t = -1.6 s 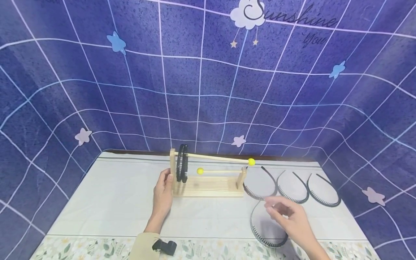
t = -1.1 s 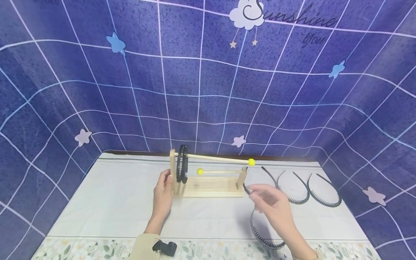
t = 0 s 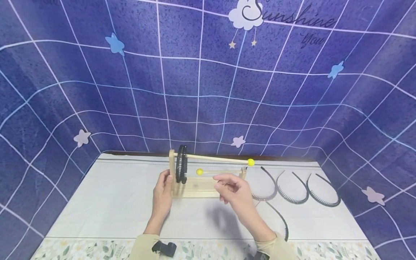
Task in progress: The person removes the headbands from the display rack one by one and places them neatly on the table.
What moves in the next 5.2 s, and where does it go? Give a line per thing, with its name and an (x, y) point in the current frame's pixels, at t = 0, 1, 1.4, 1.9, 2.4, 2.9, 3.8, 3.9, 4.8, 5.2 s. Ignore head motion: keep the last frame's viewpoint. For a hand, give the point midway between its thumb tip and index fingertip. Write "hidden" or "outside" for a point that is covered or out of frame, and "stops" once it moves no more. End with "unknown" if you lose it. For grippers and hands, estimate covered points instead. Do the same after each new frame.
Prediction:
black toothed headband: (185, 165) (185, 165) (185, 165) (185, 163) (185, 163) (188, 162) (196, 153) (198, 152) (216, 149) (226, 149)
right hand: (210, 183) (188, 171) (182, 170) (179, 167) (180, 167) (183, 165) (195, 153) (196, 152) (216, 149) (228, 149)

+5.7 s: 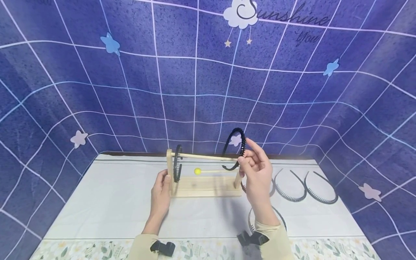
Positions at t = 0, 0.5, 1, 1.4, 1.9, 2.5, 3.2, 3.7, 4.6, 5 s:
black toothed headband: (234, 148) (246, 148) (259, 148) (267, 150) (271, 154) (277, 161) (287, 171) (292, 174) (297, 186) (301, 193)
right hand: (238, 149) (250, 148) (264, 148) (272, 150) (275, 155) (277, 168) (289, 179) (295, 184) (305, 196) (309, 205)

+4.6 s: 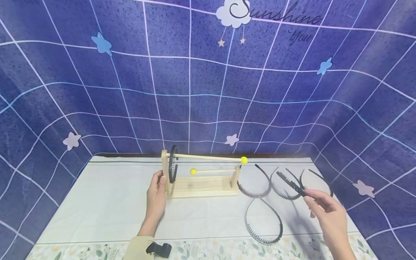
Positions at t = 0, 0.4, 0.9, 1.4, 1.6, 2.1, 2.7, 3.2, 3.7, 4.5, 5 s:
black toothed headband: (292, 184) (297, 191) (300, 204) (302, 216) (304, 219) (304, 222) stops
right hand: (300, 194) (304, 203) (308, 221) (315, 236) (317, 238) (317, 241) (316, 243) (315, 242) (311, 229) (290, 203) (272, 198)

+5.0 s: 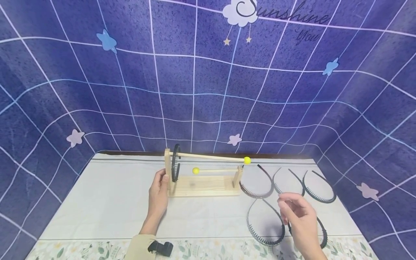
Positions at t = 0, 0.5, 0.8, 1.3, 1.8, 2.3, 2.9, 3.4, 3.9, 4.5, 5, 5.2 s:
black toothed headband: (176, 162) (176, 162) (176, 162) (176, 162) (176, 162) (176, 162) (176, 162) (176, 164) (176, 165) (180, 165) (185, 163) (189, 160)
right hand: (275, 199) (254, 196) (241, 193) (213, 192) (198, 187) (182, 183) (171, 174) (168, 172) (165, 176) (172, 170) (181, 164) (187, 160)

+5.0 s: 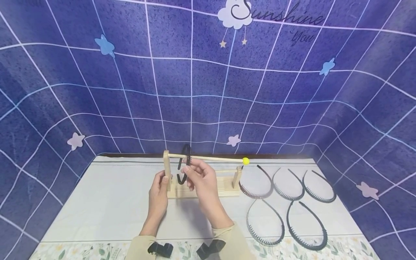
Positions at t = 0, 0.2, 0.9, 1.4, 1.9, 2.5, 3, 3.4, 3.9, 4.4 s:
black toothed headband: (184, 164) (188, 161) (200, 157) (210, 156) (229, 153) (245, 151) (257, 153) (266, 157) (280, 165) (293, 177)
right hand: (179, 165) (185, 162) (199, 157) (210, 156) (228, 152) (245, 151) (258, 152) (266, 156) (278, 165) (288, 182)

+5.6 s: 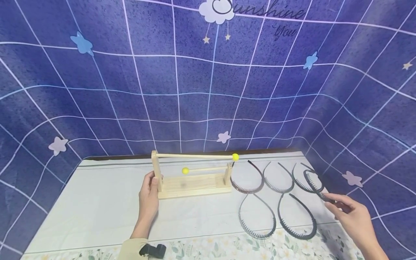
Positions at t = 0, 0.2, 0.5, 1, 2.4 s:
black toothed headband: (315, 186) (320, 187) (327, 193) (330, 203) (330, 216)
right hand: (320, 199) (325, 202) (331, 208) (335, 222) (342, 235)

